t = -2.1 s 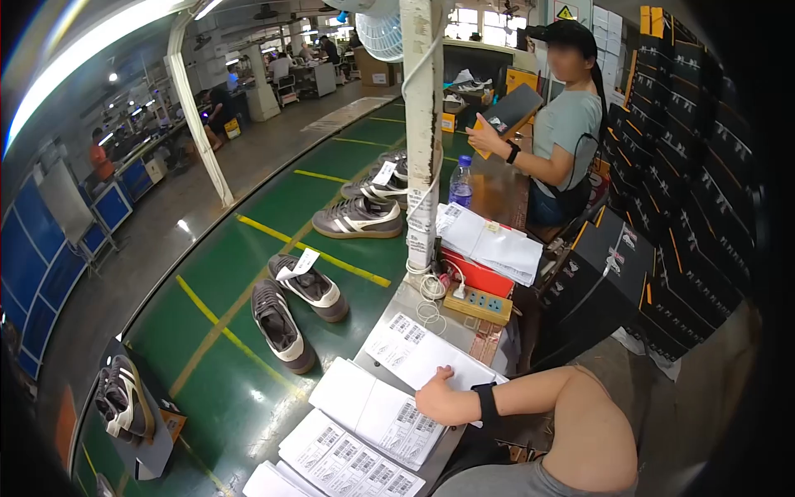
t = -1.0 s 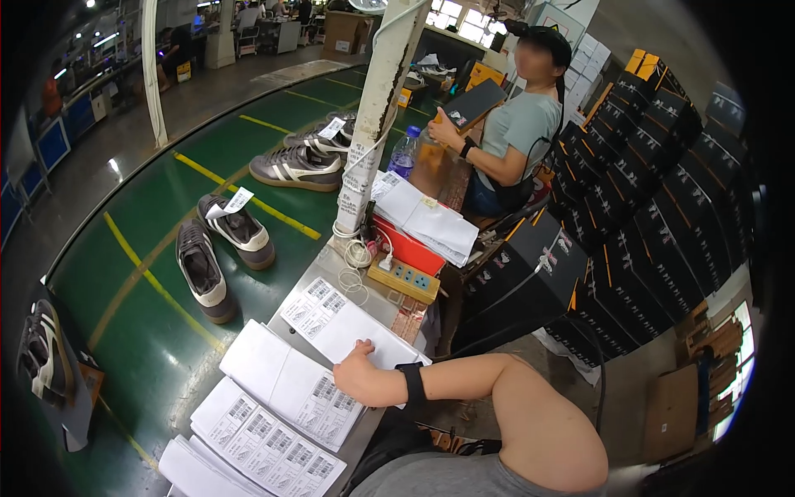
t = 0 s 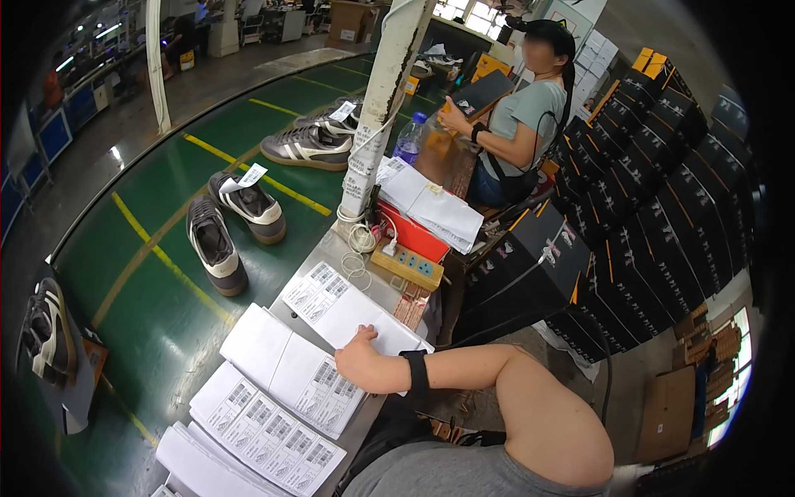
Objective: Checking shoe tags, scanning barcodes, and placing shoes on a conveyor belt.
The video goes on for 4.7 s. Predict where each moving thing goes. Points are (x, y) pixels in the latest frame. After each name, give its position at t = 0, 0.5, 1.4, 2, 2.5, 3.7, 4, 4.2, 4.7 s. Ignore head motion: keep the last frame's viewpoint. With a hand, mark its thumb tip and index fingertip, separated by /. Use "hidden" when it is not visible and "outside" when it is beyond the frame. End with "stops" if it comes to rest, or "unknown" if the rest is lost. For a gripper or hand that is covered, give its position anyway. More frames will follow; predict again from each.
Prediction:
black and orange shoebox: (75, 388) (75, 388) (75, 388) (75, 388) (75, 388) (75, 388) (155, 385) (156, 376) (150, 372)
grey sneaker with white stripes: (35, 333) (35, 333) (35, 333) (35, 333) (35, 333) (35, 333) (76, 323) (68, 326) (61, 330)
grey sneaker with white stripes: (53, 331) (53, 331) (53, 331) (53, 331) (53, 331) (53, 331) (114, 332) (109, 325) (91, 316)
left hand: outside outside (157, 436)/(124, 402) (85, 387)/(76, 377) (119, 408)/(108, 400) (84, 349)/(85, 344) (98, 357)/(88, 365) (101, 352)/(96, 355) (147, 360)/(131, 359)
right hand: (364, 366)/(353, 345) (362, 370)/(353, 353) (361, 368)/(351, 351) (345, 367)/(346, 344) (341, 365)/(345, 343) (343, 367)/(345, 342) (350, 368)/(350, 345) (376, 379)/(367, 362) (182, 343)/(182, 327)

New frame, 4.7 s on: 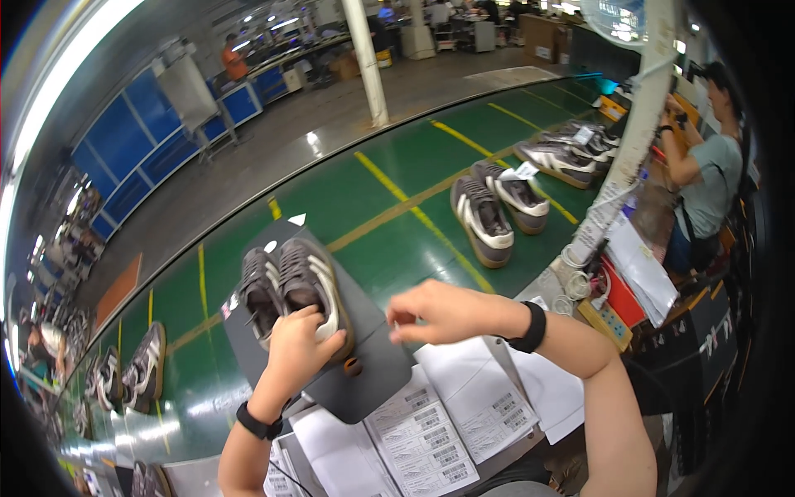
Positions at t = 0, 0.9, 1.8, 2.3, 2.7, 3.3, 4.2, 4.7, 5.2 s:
black and orange shoebox: (348, 354) (285, 340) (285, 340) (285, 340) (359, 327) (338, 332) (428, 243) (431, 231) (431, 231)
grey sneaker with white stripes: (261, 292) (274, 301) (322, 363) (313, 282) (315, 277) (312, 264) (397, 186) (411, 183) (411, 183)
grey sneaker with white stripes: (312, 292) (324, 326) (311, 258) (311, 258) (360, 263) (363, 262) (444, 173) (456, 170) (456, 170)
left hand: (341, 338)/(320, 331) (423, 409)/(386, 371) (370, 450)/(341, 440) (315, 342)/(282, 312) (321, 325)/(315, 344) (294, 323)/(278, 314) (372, 239)/(375, 252) (410, 434)/(375, 414) (337, 422)/(324, 395)
right hand: (395, 340)/(399, 324) (344, 314)/(329, 303) (315, 319)/(312, 317) (446, 289)/(419, 241) (438, 300)/(404, 265) (386, 361)/(375, 269) (458, 228)/(461, 158) (539, 382)/(523, 351) (471, 421)/(465, 394)

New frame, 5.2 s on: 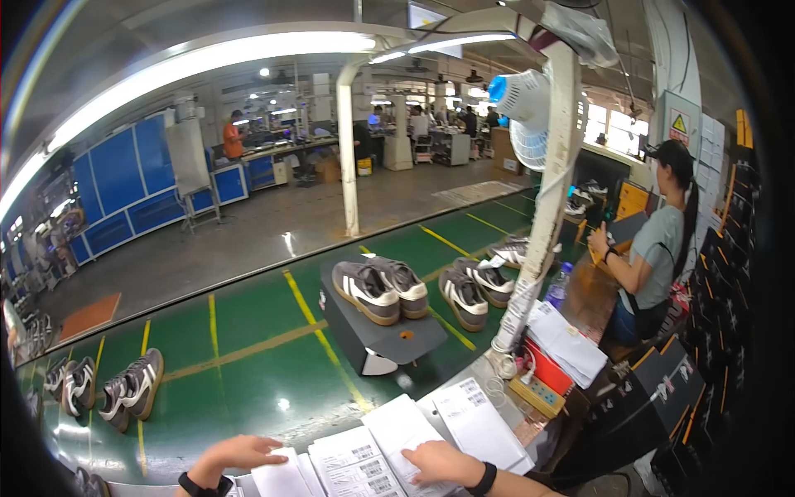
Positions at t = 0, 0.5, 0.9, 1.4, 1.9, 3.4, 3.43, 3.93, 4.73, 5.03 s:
grey sneaker with white stripes: (143, 383) (143, 383) (144, 370) (144, 364) (172, 389) (303, 375) (303, 375) (309, 372) (324, 426) (328, 422)
grey sneaker with white stripes: (118, 398) (118, 398) (121, 384) (124, 371) (133, 388) (244, 370) (237, 373) (245, 382) stops
left hand: (289, 464)/(278, 447) (185, 417)/(159, 399) (176, 415)/(153, 397) (180, 406)/(156, 390) (160, 430)/(140, 417) (252, 405)/(242, 384) (261, 411)/(251, 384) (303, 417)/(297, 403) (364, 463)/(338, 459) (360, 460)/(336, 453)
right hand: (410, 478)/(404, 456) (423, 475)/(404, 452) (427, 463)/(420, 443) (416, 467)/(414, 446) (412, 469)/(405, 450) (438, 477)/(434, 452) (438, 476)/(434, 452) (359, 401)/(355, 394) (327, 413)/(321, 405) (319, 402)/(320, 406)

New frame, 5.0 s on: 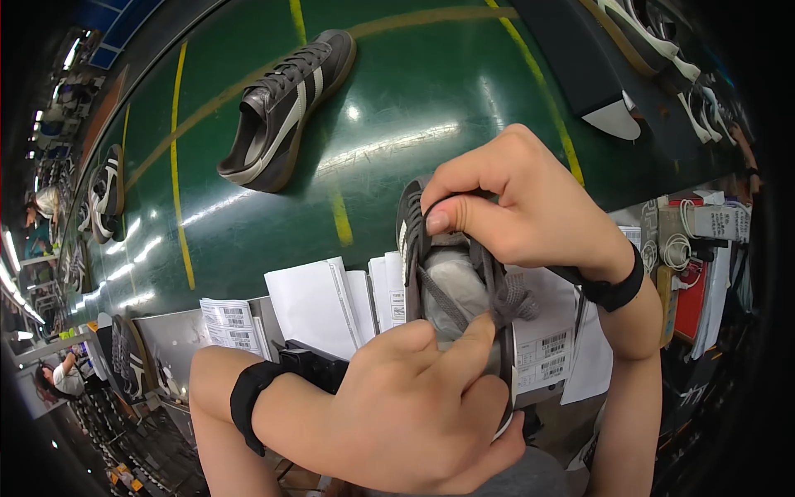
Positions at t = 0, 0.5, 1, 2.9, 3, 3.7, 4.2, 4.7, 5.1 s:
grey sneaker with white stripes: (453, 286) (454, 271) (473, 118) (511, 67) (507, 67) (531, 266) (592, 178) (540, 89) (540, 89)
grey sneaker with white stripes: (286, 112) (286, 112) (286, 112) (286, 112) (286, 112) (286, 112) (286, 112) (411, 228) (435, 243)
white barcode label: hidden hidden hidden outside outside (545, 114) (616, 2) (300, 79) (375, 30)
left hand: (493, 418)/(456, 410) (481, 398)/(474, 378) (413, 371)/(440, 322) (504, 164)/(497, 126) (504, 164)/(492, 133) (523, 416)/(505, 385) (360, 188)/(359, 121) (461, 392)/(435, 381) (475, 411)/(461, 409)
right hand: (440, 214)/(439, 218) (463, 210)/(459, 195) (589, 270)/(596, 253) (530, 73)/(545, 10) (512, 72)/(526, 4) (540, 185)/(511, 111) (610, 83)/(627, 11) (431, 205)/(385, 96) (445, 165)/(453, 32)

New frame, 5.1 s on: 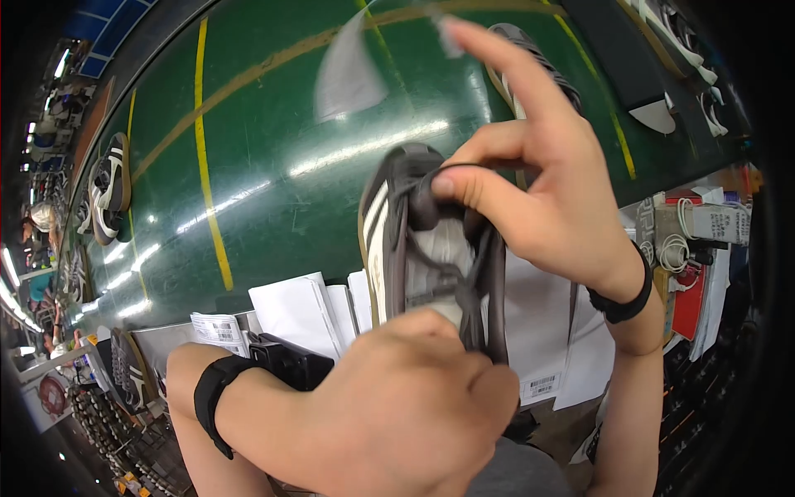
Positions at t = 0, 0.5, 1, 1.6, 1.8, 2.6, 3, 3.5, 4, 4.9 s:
grey sneaker with white stripes: (534, 75) (540, 105) (611, 99) stops
grey sneaker with white stripes: (429, 255) (457, 122) stops
white barcode label: (360, 56) (610, 70) (561, 79) (611, 99) stops
grey sneaker with white stripes: (101, 215) (101, 215) (101, 215) (101, 215) (101, 215) (101, 215) (101, 215) (101, 215) (101, 215) (95, 198)
left hand: (473, 419)/(458, 418) (315, 386)/(306, 340) (355, 423)/(333, 385) (364, 413)/(335, 384) (368, 411)/(339, 383) (380, 404)/(345, 378) (385, 401)/(345, 374) (388, 397)/(351, 363) (387, 388)/(351, 359) (135, 178)/(119, 166)
right hand: (436, 181)/(442, 43) (547, 177)/(612, 98) (545, 68)/(566, 62) (550, 294)/(546, 256) (531, 323)/(533, 291) (498, 327)/(512, 288) (465, 400)/(438, 386) outside outside (517, 341)/(528, 290)

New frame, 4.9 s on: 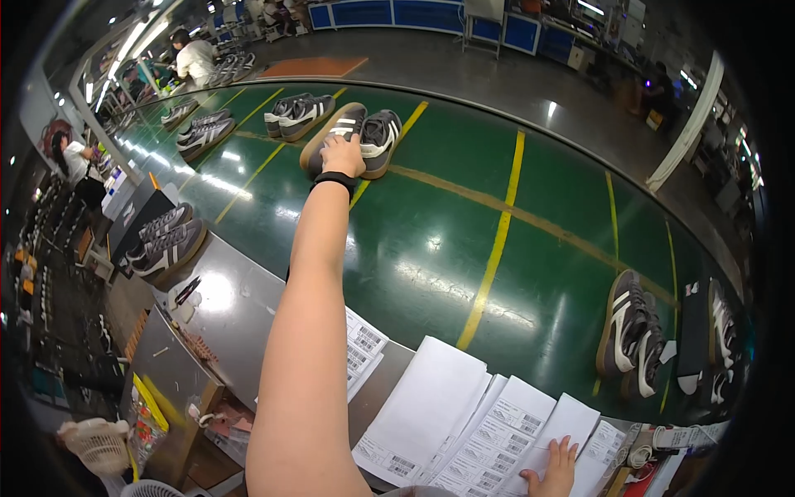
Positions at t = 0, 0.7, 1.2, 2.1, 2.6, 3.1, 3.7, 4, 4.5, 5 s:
grey sneaker with white stripes: (379, 140) (379, 140) (387, 149) (545, 310) (545, 338) (517, 410) (575, 304) (587, 301) stops
grey sneaker with white stripes: (333, 137) (377, 178) (507, 272) (507, 272) (507, 272) (507, 272) (488, 268) (499, 319) (507, 259) (507, 259)
left hand: (356, 163)/(352, 139) (370, 168)/(356, 144) (396, 180)/(373, 176) (513, 361)/(542, 335) (558, 390)/(562, 373) (541, 447)/(560, 426) (478, 326)/(481, 303) (515, 387)/(508, 368) (488, 357)/(515, 328) (490, 490)/(538, 473)
right hand: (525, 475)/(554, 443) (530, 490)/(555, 452) (516, 476)/(547, 445) (564, 332)/(571, 318) (578, 327)/(590, 311) (570, 340)/(569, 341) (611, 283)/(612, 271) (532, 322)/(544, 295) (571, 469)/(581, 459) (521, 490)/(534, 480)

